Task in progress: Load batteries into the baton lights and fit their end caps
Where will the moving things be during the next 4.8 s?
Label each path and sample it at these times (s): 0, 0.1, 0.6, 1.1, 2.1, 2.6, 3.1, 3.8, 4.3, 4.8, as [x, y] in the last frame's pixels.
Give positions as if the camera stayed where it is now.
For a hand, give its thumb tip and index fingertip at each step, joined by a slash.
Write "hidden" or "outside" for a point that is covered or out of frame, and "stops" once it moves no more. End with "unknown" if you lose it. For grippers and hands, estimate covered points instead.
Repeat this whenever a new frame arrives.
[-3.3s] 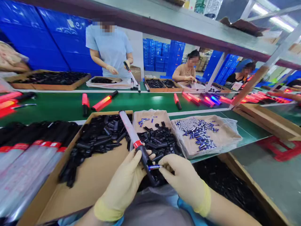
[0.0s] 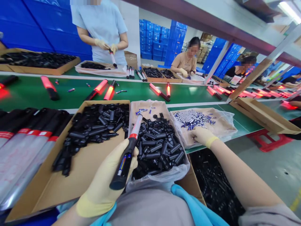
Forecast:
baton light with red band and black handle: [133, 137] [133, 137] [126, 142] [44, 161] [33, 160] outside outside outside outside outside
small blue battery: [121, 165] [122, 167] [84, 186] [28, 212] [19, 216] outside outside outside outside outside
small blue battery: hidden hidden hidden [37, 208] [29, 211] outside outside outside outside outside
left hand: [132, 144]/[134, 146] [133, 143]/[135, 146] [127, 156]/[126, 145] [36, 174]/[43, 168] [10, 173]/[45, 158] outside unknown
right hand: [197, 136]/[195, 138] [194, 135]/[193, 136] [127, 172]/[130, 176] [62, 191]/[21, 193] [65, 170]/[67, 161] [96, 151]/[92, 144] [97, 171]/[89, 166] [85, 180]/[86, 179] [135, 150]/[137, 152] [95, 155]/[92, 157]

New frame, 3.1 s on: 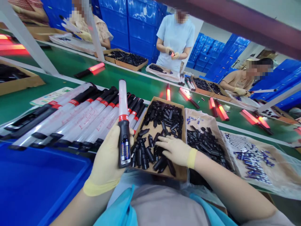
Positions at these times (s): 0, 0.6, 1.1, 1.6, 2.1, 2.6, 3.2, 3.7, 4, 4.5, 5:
baton light with red band and black handle: [129, 118] [126, 121] [130, 119] [130, 122] [137, 120] [132, 124] [141, 121] [154, 128] [161, 132] [162, 131] [163, 129]
small blue battery: [132, 152] [125, 159] [131, 155] [132, 160] [136, 151] [132, 163] [143, 154] [153, 159] [159, 162] hidden hidden
small blue battery: [136, 151] [130, 158] [136, 154] [137, 160] [140, 151] [137, 163] [147, 155] [157, 159] [163, 162] hidden hidden
black plastic battery cover: hidden hidden hidden hidden hidden hidden hidden [167, 153] [172, 153] [163, 167] [166, 166]
right hand: [163, 152]/[156, 145] [156, 155]/[158, 154] [201, 151]/[203, 154] [159, 138]/[155, 138] [204, 146]/[203, 148] [163, 147]/[160, 144] [201, 147]/[197, 144] [171, 154]/[169, 151] [172, 155]/[165, 150] [167, 165]/[158, 159] [167, 170]/[164, 145]

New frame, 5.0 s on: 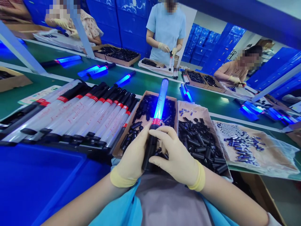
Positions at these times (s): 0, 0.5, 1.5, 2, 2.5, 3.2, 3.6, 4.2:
baton light with red band and black handle: [157, 123] [162, 121] [190, 93] stops
baton light with red band and black handle: hidden hidden [98, 108] [178, 141] [193, 119] [191, 130] [193, 130] [186, 128]
small blue battery: hidden hidden hidden hidden hidden [232, 135] [218, 140] [187, 153]
left hand: [154, 137]/[155, 124] [164, 127]/[172, 126] [98, 108]/[98, 109] [150, 134]/[158, 132] unknown
right hand: [152, 156]/[147, 133] [160, 156]/[153, 152] [187, 111]/[184, 106] [207, 154]/[209, 136] [205, 159]/[203, 143] [230, 138]/[226, 136] [195, 155]/[189, 155] [194, 164]/[184, 155]

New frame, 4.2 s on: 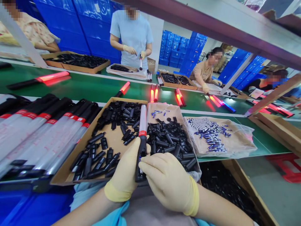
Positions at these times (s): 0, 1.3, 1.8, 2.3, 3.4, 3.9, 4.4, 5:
baton light with red band and black handle: [142, 134] hidden [153, 139] [154, 139] [149, 137] [118, 146] [95, 142] [67, 138]
small blue battery: [141, 164] hidden [144, 166] [141, 163] [138, 165] [102, 183] [79, 180] [51, 176]
small blue battery: hidden hidden hidden hidden [150, 162] [108, 181] [85, 178] [58, 175]
right hand: [148, 175]/[138, 168] [156, 172]/[151, 172] [164, 174]/[149, 167] [156, 182]/[139, 171] [154, 161]/[154, 161] [111, 177]/[109, 177] [92, 159]/[82, 159] [119, 152]/[117, 150]

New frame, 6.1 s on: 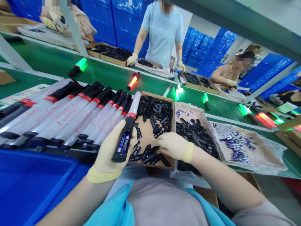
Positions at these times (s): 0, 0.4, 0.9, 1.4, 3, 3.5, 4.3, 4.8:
baton light with red band and black handle: [131, 117] [113, 120] [128, 123] [149, 123] [181, 91] [185, 94] [251, 106] [251, 106]
baton light with red band and black handle: hidden hidden hidden hidden hidden [93, 102] [120, 102] [221, 132]
small blue battery: [121, 143] [111, 148] [124, 150] [142, 153] hidden hidden hidden hidden
small blue battery: [126, 144] [115, 148] [128, 150] [146, 154] hidden hidden hidden hidden
left hand: [127, 124]/[132, 130] [119, 127]/[122, 134] [130, 126]/[135, 134] [148, 127]/[153, 130] [151, 128]/[160, 125] [103, 114]/[105, 116] [113, 115]/[109, 106] [188, 133]/[183, 123]
right hand: [162, 148]/[160, 148] [188, 138]/[183, 143] [150, 147]/[147, 148] [162, 142]/[153, 143] [179, 101]/[176, 99] [182, 100]/[181, 100] [205, 145]/[200, 132] [233, 159]/[235, 154]

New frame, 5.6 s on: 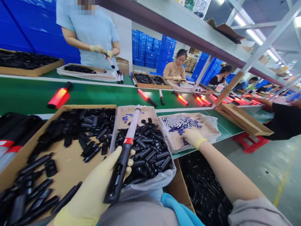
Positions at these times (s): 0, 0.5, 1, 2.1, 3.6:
baton light with red band and black handle: [128, 142] [122, 144] [115, 148] [124, 143] [127, 148]
small blue battery: hidden [141, 173] [135, 173] [123, 178] [111, 189]
left hand: [126, 149]/[130, 148] [128, 148]/[134, 142] [124, 151]/[130, 149] [125, 147]/[130, 144] [128, 153]/[125, 145]
right hand: [185, 138]/[185, 139] [142, 177]/[142, 178] [133, 178]/[135, 175] [188, 140]/[185, 142] [134, 181]/[120, 180]

